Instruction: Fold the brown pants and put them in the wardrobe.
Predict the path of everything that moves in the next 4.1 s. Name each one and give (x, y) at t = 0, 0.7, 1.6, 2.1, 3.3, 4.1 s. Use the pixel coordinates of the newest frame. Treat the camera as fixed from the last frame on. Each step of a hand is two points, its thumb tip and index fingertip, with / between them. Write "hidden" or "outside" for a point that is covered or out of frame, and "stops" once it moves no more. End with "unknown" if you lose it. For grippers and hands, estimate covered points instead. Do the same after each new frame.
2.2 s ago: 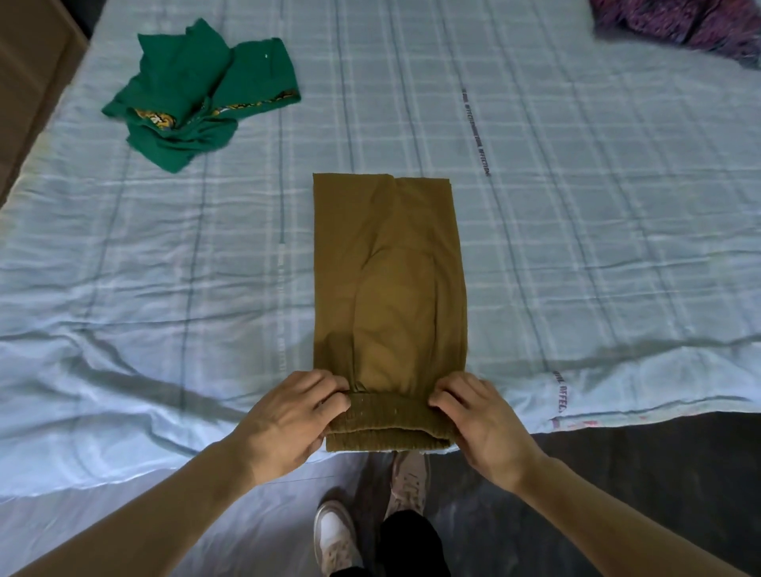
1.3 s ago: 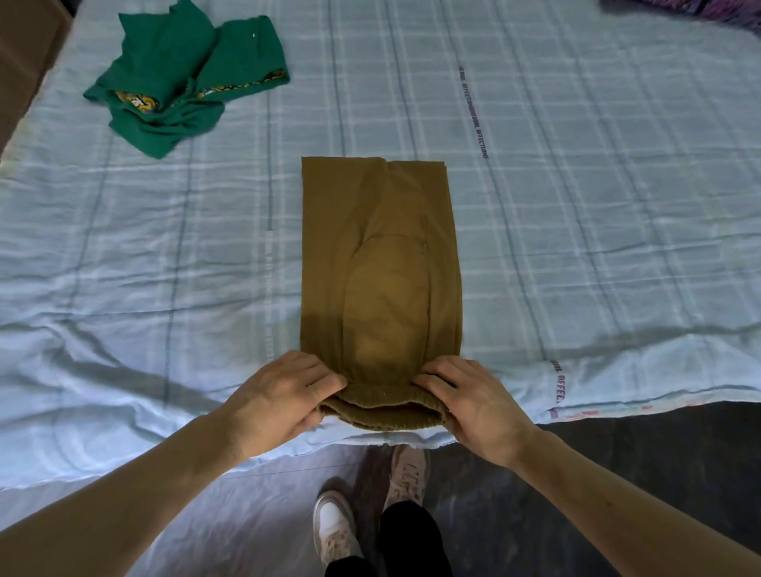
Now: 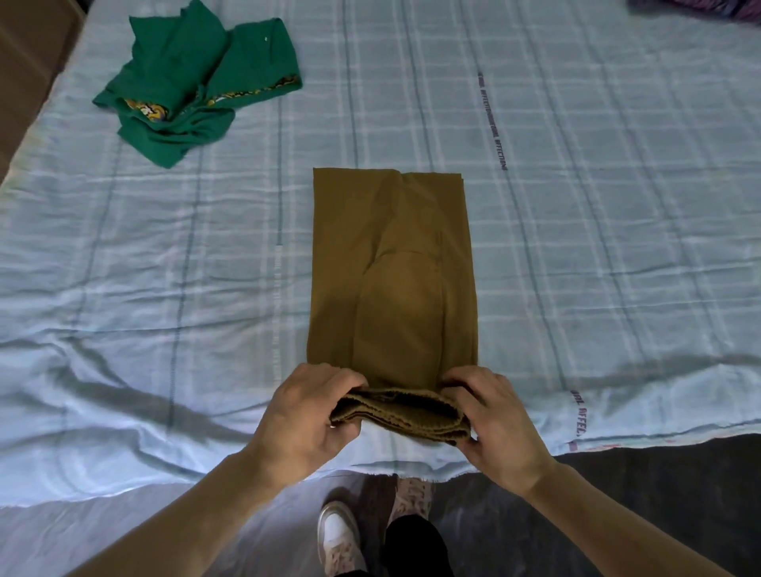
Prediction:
brown pants: (394, 300) (396, 234) (387, 215) (390, 207) (210, 92) hidden
left hand: (353, 421)/(363, 393) (362, 214)/(345, 171) (374, 208)/(362, 172) (381, 243)/(375, 205) outside unknown
right hand: (443, 428)/(439, 394) (447, 228)/(457, 196) (397, 223)/(400, 186) (402, 248)/(406, 209) (380, 10)/outside unknown

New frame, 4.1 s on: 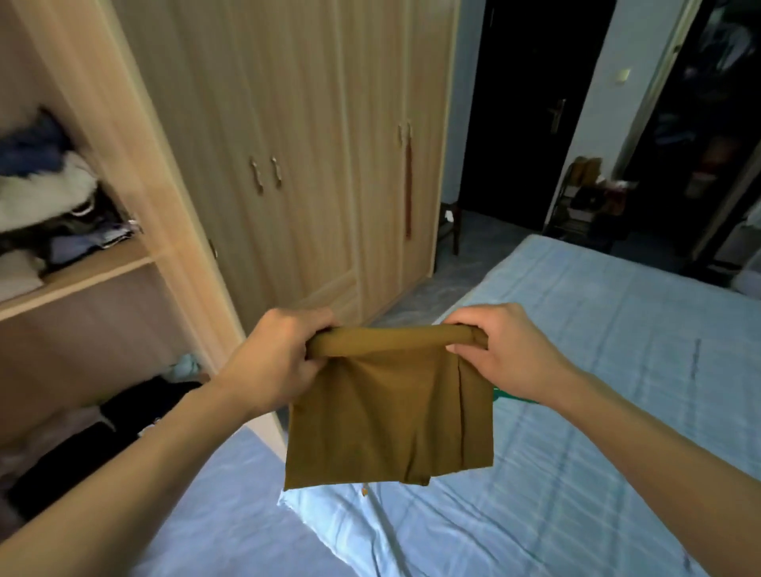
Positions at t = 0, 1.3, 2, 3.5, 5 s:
brown pants: (390, 404) outside outside outside outside
left hand: (326, 352)/(340, 347) outside outside outside outside
right hand: (448, 347)/(440, 341) (3, 291)/outside (3, 234)/outside outside outside

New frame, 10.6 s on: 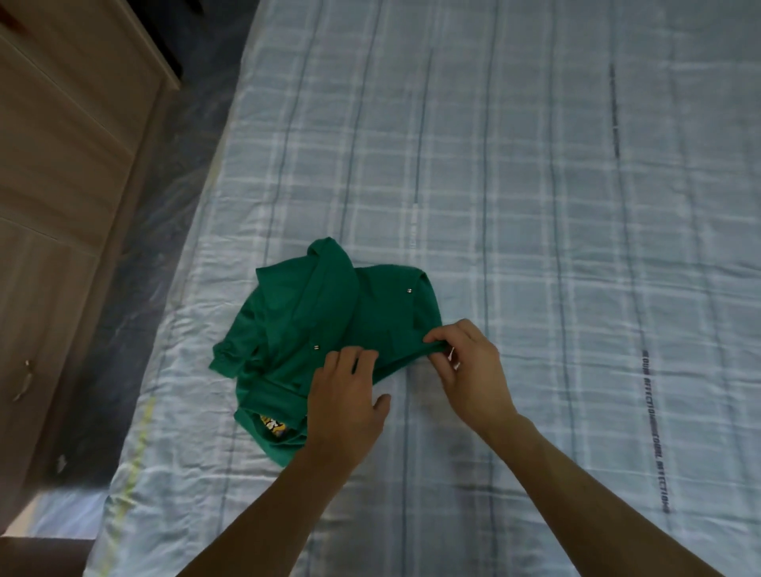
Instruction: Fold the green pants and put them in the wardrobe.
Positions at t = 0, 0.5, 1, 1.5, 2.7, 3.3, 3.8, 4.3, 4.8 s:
green pants: (323, 330) (340, 409) hidden hidden hidden hidden hidden hidden hidden
left hand: (385, 400)/(372, 363) (429, 458)/(432, 449) unknown
right hand: (437, 353)/(430, 341) (600, 439)/(595, 435) unknown

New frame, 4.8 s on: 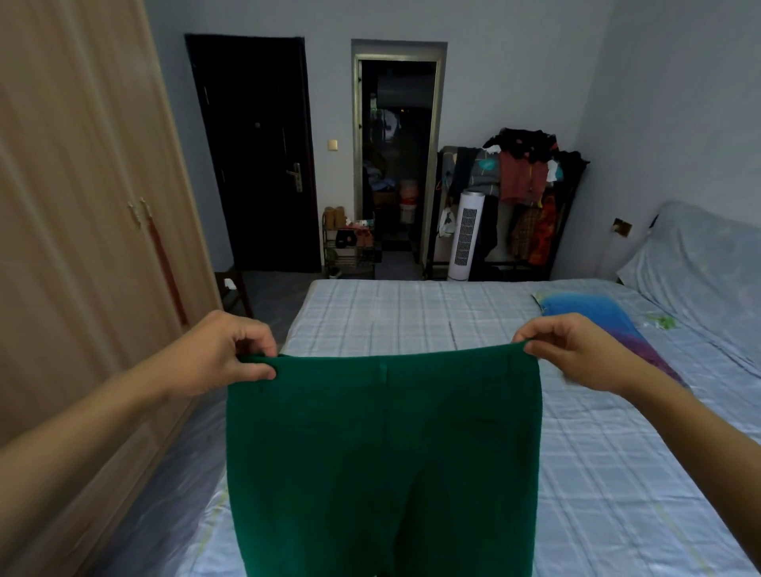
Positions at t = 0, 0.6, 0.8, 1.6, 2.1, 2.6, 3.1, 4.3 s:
green pants: (384, 466) (365, 462) (377, 468) (386, 476) (394, 461) (402, 494) (408, 491) (420, 403)
left hand: (275, 377)/(274, 366) (263, 363)/(248, 358) (253, 390)/(242, 380) (278, 385)/(258, 384) (353, 365)/(334, 365) (404, 367)/(396, 371) (364, 369)/(365, 364) (373, 307)/(371, 270)
right hand: (525, 347)/(513, 354) (502, 375)/(510, 368) (510, 361)/(515, 358) (496, 366)/(500, 358) (438, 356)/(439, 366) (402, 369)/(405, 370) (419, 382)/(417, 372) (498, 277)/(499, 265)

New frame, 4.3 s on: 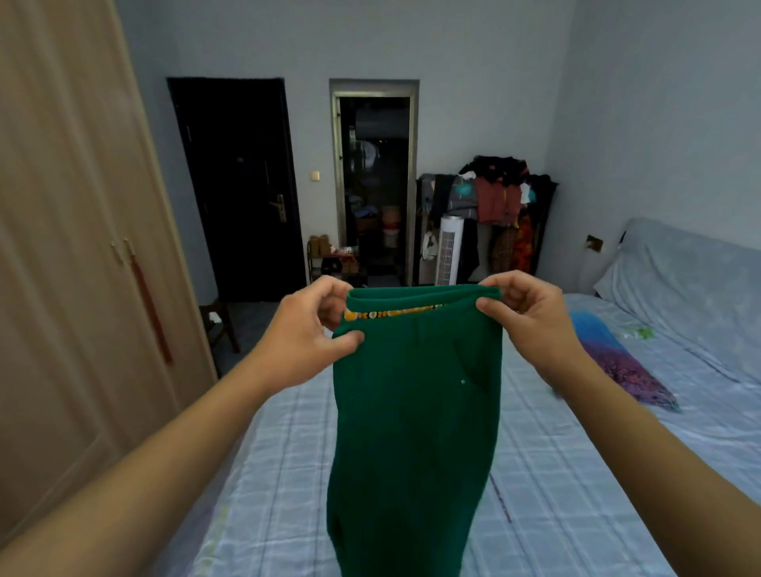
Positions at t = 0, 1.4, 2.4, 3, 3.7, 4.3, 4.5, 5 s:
green pants: (413, 428) (444, 434) (418, 387) (429, 548) outside (407, 534) (403, 519) (394, 520)
left hand: (363, 337)/(359, 302) (387, 369)/(386, 348) (373, 390)/(372, 378) outside outside (364, 533)/(367, 505) (364, 500)/(365, 477) (362, 473)/(361, 458)
right hand: (478, 302)/(478, 291) (483, 340)/(484, 326) (457, 377)/(456, 364) outside/(492, 567) outside (448, 505)/(445, 494) (440, 482)/(438, 474) (422, 467)/(422, 458)

